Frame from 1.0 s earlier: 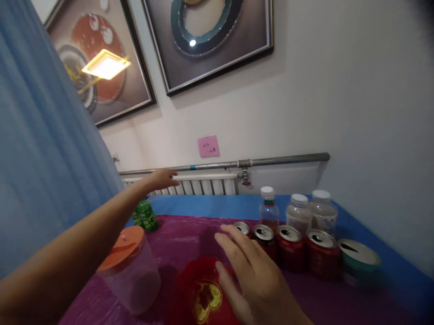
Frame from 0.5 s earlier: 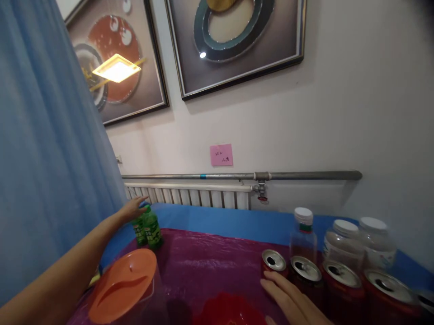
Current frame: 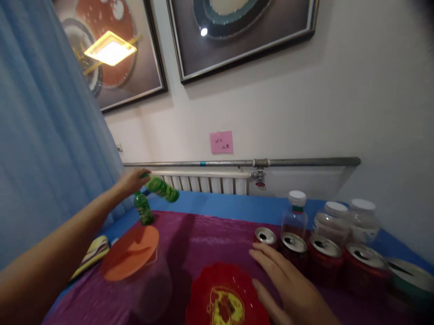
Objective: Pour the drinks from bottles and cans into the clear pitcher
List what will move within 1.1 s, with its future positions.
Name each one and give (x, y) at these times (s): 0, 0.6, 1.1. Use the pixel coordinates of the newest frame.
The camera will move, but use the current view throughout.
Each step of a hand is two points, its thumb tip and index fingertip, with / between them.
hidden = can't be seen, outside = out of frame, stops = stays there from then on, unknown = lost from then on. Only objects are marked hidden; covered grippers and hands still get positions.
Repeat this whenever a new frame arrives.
green plastic bottle: (161, 188) outside (248, 288)
green bottle cap: (144, 176) (221, 314) hidden
left hand: (152, 178)/(151, 175) outside/(247, 296) outside
right hand: (265, 277)/(247, 251) outside/(242, 273) (249, 309)/(238, 266)

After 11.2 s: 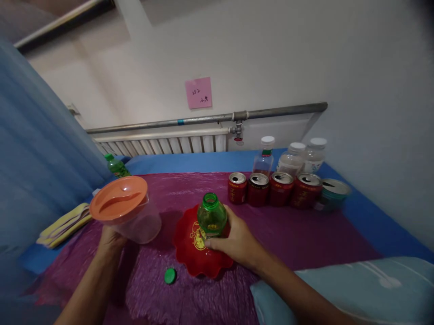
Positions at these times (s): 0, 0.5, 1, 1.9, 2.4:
green plastic bottle: (212, 218) (213, 217) (211, 221) (200, 229) (200, 228)
green bottle cap: (170, 275) (170, 275) (176, 265) (201, 222) (198, 224)
right hand: (205, 242)/(206, 207) (205, 240)/(208, 205) (206, 245)/(207, 207) (207, 246)/(202, 215) (208, 244)/(204, 210)

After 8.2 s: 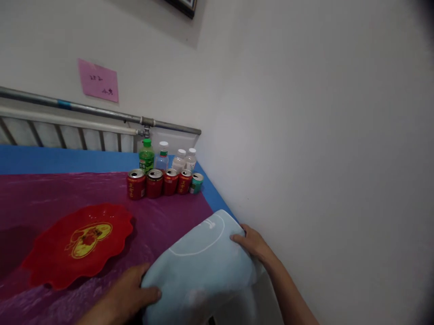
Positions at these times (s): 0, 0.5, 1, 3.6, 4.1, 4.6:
green plastic bottle: hidden hidden hidden hidden outside (57, 212)
light blue cushion: (200, 269) (218, 276) (187, 259) hidden (185, 205) (185, 205)
left hand: (160, 290)/(162, 284) (157, 259)/(167, 243) (154, 270)/(150, 235) unknown
right hand: (234, 236)/(233, 229) (269, 228)/(259, 230) (203, 227)/(206, 213) unknown

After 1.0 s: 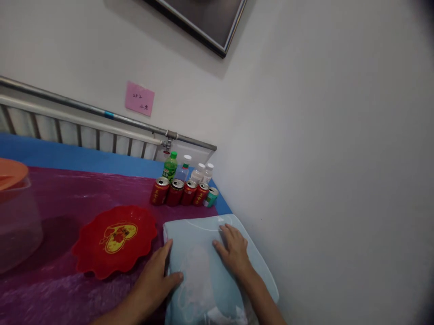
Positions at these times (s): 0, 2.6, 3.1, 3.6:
green plastic bottle: hidden hidden outside (120, 208)
light blue cushion: (209, 269) hidden (211, 217) (211, 217)

